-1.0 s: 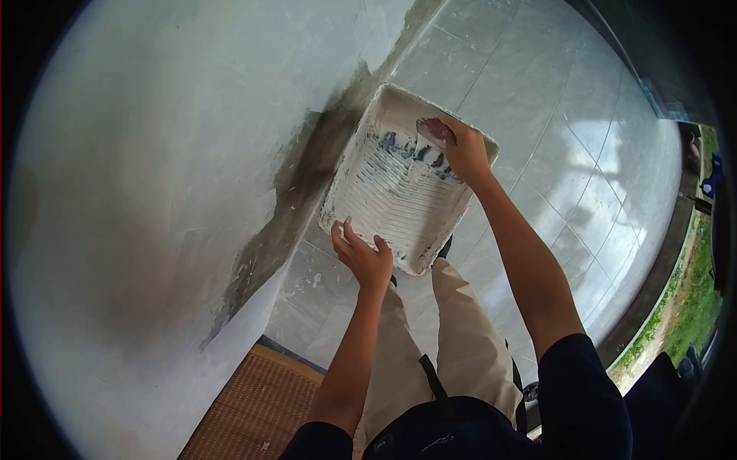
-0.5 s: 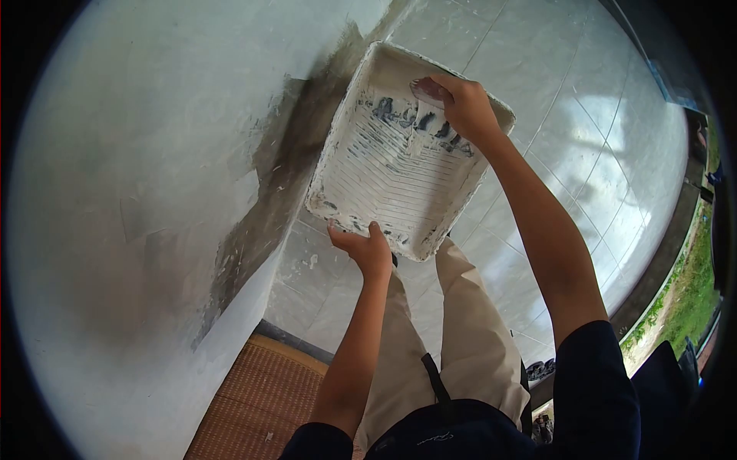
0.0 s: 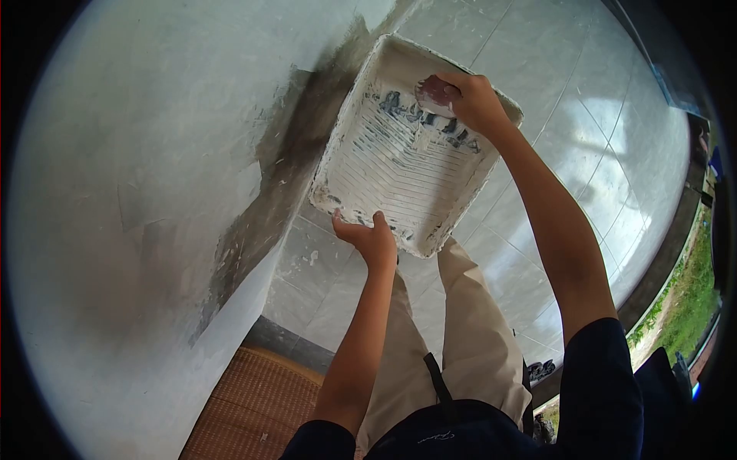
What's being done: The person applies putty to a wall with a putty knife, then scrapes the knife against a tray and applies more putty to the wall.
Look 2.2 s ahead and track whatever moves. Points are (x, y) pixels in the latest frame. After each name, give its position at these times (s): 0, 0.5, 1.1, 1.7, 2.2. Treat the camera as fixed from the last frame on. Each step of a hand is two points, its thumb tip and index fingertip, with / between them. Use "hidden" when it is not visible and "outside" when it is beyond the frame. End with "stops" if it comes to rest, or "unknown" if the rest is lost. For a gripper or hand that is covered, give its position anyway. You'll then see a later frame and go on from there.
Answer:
red putty knife: (436, 92) (454, 93) (439, 92) (436, 91) (437, 102)
right hand: (448, 87)/(438, 73) (464, 92)/(457, 76) (451, 93)/(444, 75) (448, 86)/(442, 70) (447, 98)/(443, 80)

